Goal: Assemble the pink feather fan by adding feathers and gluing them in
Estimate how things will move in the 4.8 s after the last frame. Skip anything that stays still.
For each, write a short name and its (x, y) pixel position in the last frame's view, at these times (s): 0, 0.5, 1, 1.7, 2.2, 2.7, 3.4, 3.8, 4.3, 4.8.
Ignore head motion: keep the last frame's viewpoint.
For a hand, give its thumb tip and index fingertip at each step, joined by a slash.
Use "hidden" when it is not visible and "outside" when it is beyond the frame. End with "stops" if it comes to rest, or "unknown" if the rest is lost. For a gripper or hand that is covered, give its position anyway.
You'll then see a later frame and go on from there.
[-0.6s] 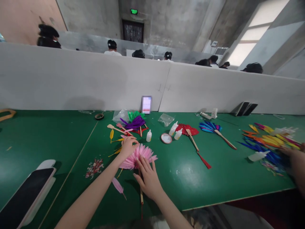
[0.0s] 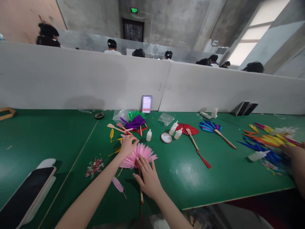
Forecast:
left hand: (138, 140)/(137, 141) (137, 177)/(142, 162) (138, 183)/(145, 164) unknown
right hand: (135, 175)/(136, 159) (154, 167)/(154, 154) (152, 168)/(154, 155) unknown

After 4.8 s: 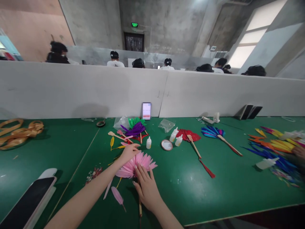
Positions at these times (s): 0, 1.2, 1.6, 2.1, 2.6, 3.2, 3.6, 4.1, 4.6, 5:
pale pink feather: (118, 196) (118, 196) (120, 202) (123, 201) (140, 177) (146, 176) (147, 176) (138, 144) (141, 139) (150, 146)
yellow feather: (120, 181) (120, 181) (120, 181) (120, 181) (120, 181) (118, 167) (118, 158) (118, 144) (125, 145) (128, 142)
left hand: (141, 151)/(141, 146) (118, 154)/(119, 151) (112, 207)/(125, 198) (121, 202)/(126, 204) (121, 182)/(119, 184) (115, 183)/(117, 182) (111, 184)/(117, 182) (123, 153)/(123, 161) (132, 149)/(133, 153) (135, 148)/(136, 152)
right hand: (135, 184)/(134, 168) (140, 179)/(141, 164) (142, 178)/(143, 164) (134, 198)/(134, 180) (146, 185)/(143, 190) (148, 180)/(145, 187) (148, 178)/(145, 186) (146, 148)/(144, 154) (145, 143)/(144, 145) (154, 149)/(156, 153)

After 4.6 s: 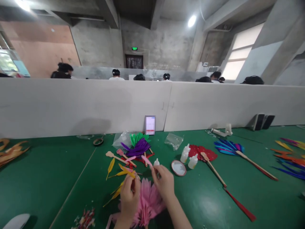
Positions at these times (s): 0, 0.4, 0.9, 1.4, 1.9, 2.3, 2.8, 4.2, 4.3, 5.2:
pale pink feather: (147, 162) (158, 169) (157, 186) hidden hidden hidden hidden hidden hidden hidden
yellow feather: (127, 171) (131, 167) (151, 166) (159, 171) (162, 173) (162, 175) (162, 177) stops
left hand: (136, 178)/(138, 184) (141, 177)/(143, 182) (148, 182)/(151, 179) (145, 178)/(146, 189) (144, 176)/(144, 181) (143, 176)/(143, 176) (142, 176)/(142, 173) (138, 177)/(140, 177) stops
right hand: (153, 168)/(152, 171) (165, 174)/(167, 180) (159, 170)/(159, 178) (152, 170)/(155, 186) (152, 173)/(154, 187) (152, 169)/(150, 187) (149, 172)/(151, 189) (147, 174)/(149, 193) (146, 174)/(149, 194) (148, 173)/(149, 190)

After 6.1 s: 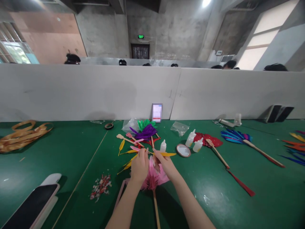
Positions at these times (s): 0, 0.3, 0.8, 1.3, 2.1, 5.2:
yellow feather: (166, 155) (167, 154) (169, 154) (167, 154) (168, 154) (149, 149)
left hand: (145, 152)/(147, 153) (143, 151)/(146, 153) (148, 152)/(149, 152) (145, 152)/(147, 154) (147, 152)/(148, 154) (135, 146)/(137, 154)

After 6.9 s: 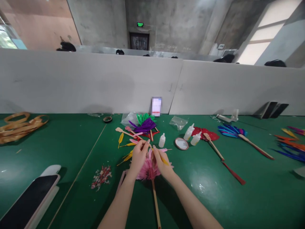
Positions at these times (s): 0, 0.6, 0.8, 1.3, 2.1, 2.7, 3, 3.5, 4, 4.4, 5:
yellow feather: (163, 159) (170, 156) (172, 155) (184, 148) (171, 159) (155, 151) (137, 151) (141, 150) (141, 150) (141, 150) hidden
narrow pink feather: (134, 141) (134, 141) (134, 141) (134, 141) (134, 141) (134, 141) (134, 141) (139, 143) (135, 135) (149, 144) (149, 144)
left hand: (150, 142)/(149, 147) (151, 142)/(148, 151) (150, 142)/(149, 150) (132, 138)/(131, 146) (120, 145)/(120, 145) (142, 151)/(139, 157) (128, 148)/(124, 152) (134, 140)/(132, 143) (127, 134)/(125, 134) (141, 137)/(140, 139) (148, 141)/(145, 147)
right hand: (155, 148)/(154, 158) (158, 145)/(160, 159) (160, 145)/(161, 157) (172, 138)/(173, 152) (155, 151)/(162, 158) (155, 149)/(159, 158) (164, 141)/(166, 153) (167, 140)/(169, 151) (159, 144)/(159, 146) (154, 152)/(150, 154) (154, 153)/(154, 156)

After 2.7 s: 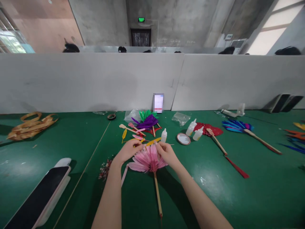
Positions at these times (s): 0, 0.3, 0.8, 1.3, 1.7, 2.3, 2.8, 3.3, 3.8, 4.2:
yellow feather: (152, 142) (137, 144) (141, 142) (141, 142) (141, 142) hidden hidden hidden hidden hidden
narrow pink feather: (138, 137) (138, 137) (140, 138) (136, 130) (149, 138) (148, 137) (147, 136) (147, 135) (144, 134) (144, 133)
left hand: (144, 145)/(141, 151) (131, 143)/(127, 147) (137, 135)/(134, 138) (129, 129)/(128, 130) (143, 132)/(141, 134) (149, 136)/(147, 141) (142, 131)/(142, 140) (153, 141)/(152, 139) (149, 136)/(148, 140) (150, 137)/(149, 140)
right hand: (155, 143)/(159, 152) (164, 136)/(167, 147) (167, 134)/(169, 145) (160, 139)/(160, 141) (155, 145)/(152, 148) (155, 147)/(155, 150) (154, 149)/(159, 153) (156, 145)/(158, 148) (150, 152)/(150, 152) (151, 150)/(150, 154)

